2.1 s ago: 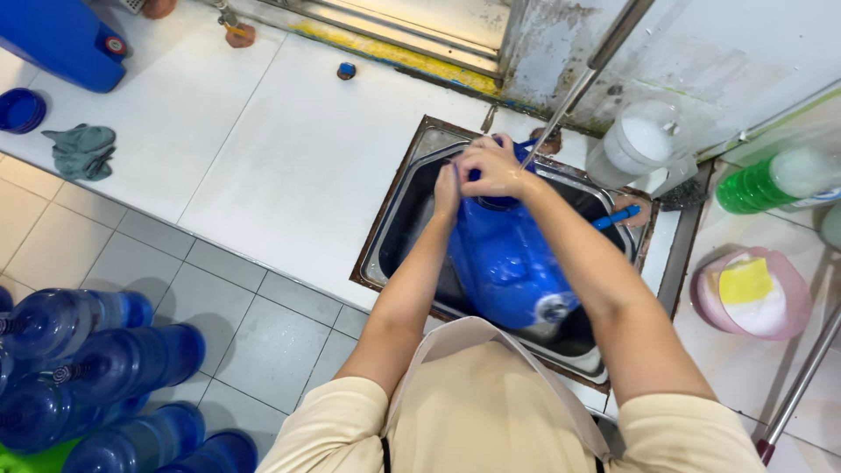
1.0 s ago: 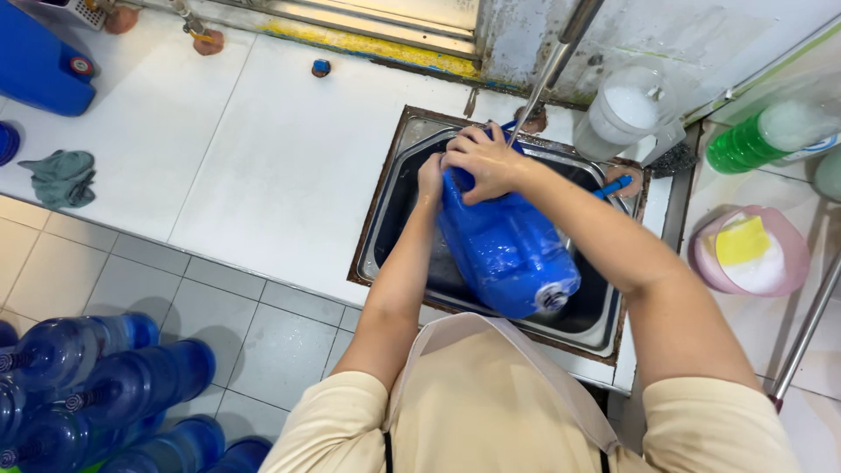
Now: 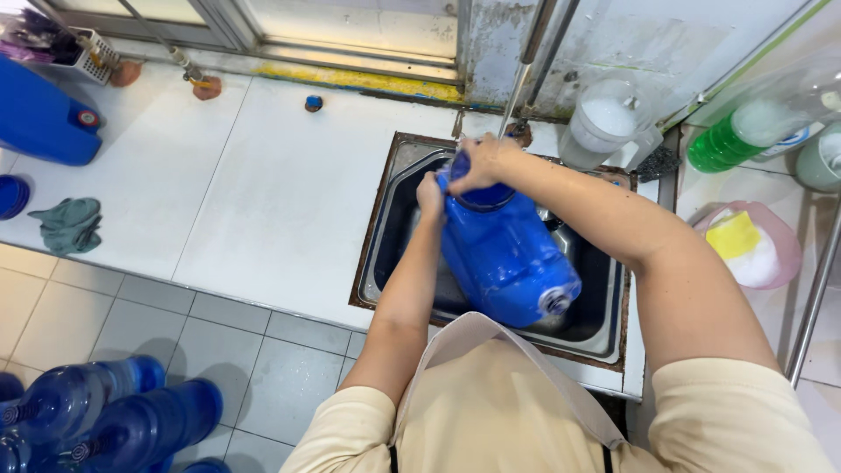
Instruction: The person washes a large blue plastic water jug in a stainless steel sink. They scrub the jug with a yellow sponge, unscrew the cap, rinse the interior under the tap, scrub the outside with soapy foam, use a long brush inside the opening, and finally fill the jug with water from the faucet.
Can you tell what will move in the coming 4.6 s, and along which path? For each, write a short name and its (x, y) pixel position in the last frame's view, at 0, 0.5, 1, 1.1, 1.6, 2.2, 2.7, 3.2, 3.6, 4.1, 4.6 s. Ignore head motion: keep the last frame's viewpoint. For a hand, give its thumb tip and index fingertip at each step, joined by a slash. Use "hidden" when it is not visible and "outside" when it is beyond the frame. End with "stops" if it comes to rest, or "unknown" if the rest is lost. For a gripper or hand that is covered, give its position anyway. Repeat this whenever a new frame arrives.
large blue plastic water jug: (506, 254) (509, 260) (502, 247) (497, 242) (487, 251) (482, 249) (482, 249) (485, 248) stops
dark blue screw cap: (481, 181) (483, 189) (481, 163) (477, 165) (466, 164) (470, 184) (470, 184) (455, 180) (453, 136) (483, 157) (505, 151)
clear plastic inner lid: hidden hidden hidden hidden (510, 136) (507, 138) (492, 141) (463, 90) (435, 99) hidden hidden
left hand: (432, 163)/(450, 162) (436, 167)/(452, 171) (425, 164)/(443, 164) (418, 154)/(437, 148) (516, 153)/(522, 143) (529, 151)/(514, 130) (499, 124)/(489, 85) (497, 118)/(501, 109) (427, 103)/(424, 97) (481, 108)/(480, 104) (506, 130)/(487, 98)
right hand: (460, 201)/(468, 143) (498, 218)/(444, 182) (480, 190)/(439, 144) (473, 188)/(436, 136) (473, 203)/(512, 143) (522, 124)/(500, 112) (533, 132)/(497, 117) (438, 182)/(427, 158) (430, 175)/(424, 152) (498, 147)/(489, 129) (534, 266)/(535, 234)

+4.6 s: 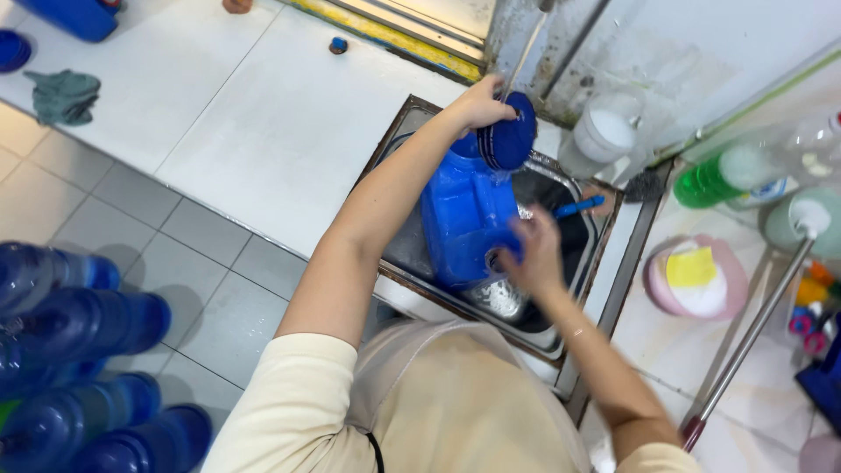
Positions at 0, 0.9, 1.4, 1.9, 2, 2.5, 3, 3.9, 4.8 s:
large blue plastic water jug: (469, 221) (451, 190) (461, 201) (469, 205) (462, 202) (437, 165) (400, 142) (342, 111) (444, 170)
dark blue screw cap: (507, 131) (253, 174) (228, 183) stops
left hand: (514, 117)/(505, 83) (261, 182)/(245, 146) (459, 145)/(478, 122) (488, 146)/(491, 140) (469, 143)/(479, 130) (451, 98)/(455, 75) (326, 76)/(326, 70) (235, 84)/(240, 83) (460, 146)/(468, 142)
right hand: (506, 250)/(515, 218) (455, 117)/(471, 114) (468, 127)/(452, 119) (483, 117)/(489, 123) (469, 132)/(476, 137) (482, 74)/(505, 76) (437, 111)/(440, 111) (467, 141)/(460, 152) (493, 110)/(482, 106)

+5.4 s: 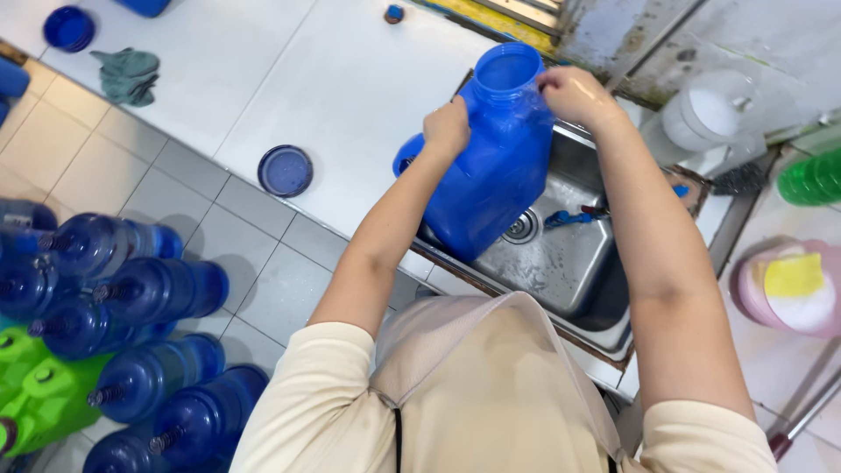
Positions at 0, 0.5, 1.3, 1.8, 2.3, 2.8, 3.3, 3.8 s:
large blue plastic water jug: (489, 158) (459, 113) (411, 129) (402, 124) (479, 141) (523, 182) (540, 206) (544, 214)
small blue tap handle: (602, 110) (602, 110) hidden hidden hidden hidden hidden (589, 122)
left hand: (467, 127)/(460, 104) (356, 79)/(356, 48) (340, 64)/(344, 50) (343, 81)/(340, 62) (412, 101)/(399, 57) (552, 164)/(555, 135) (580, 212)/(581, 193) (588, 239)/(588, 228)
right hand: (552, 90)/(535, 88) (526, 90)/(529, 51) (554, 100)/(548, 118) (564, 98)/(549, 117) (566, 41)/(548, 53) (539, 105)/(533, 105) (569, 73)/(564, 56) (581, 148)/(570, 121)

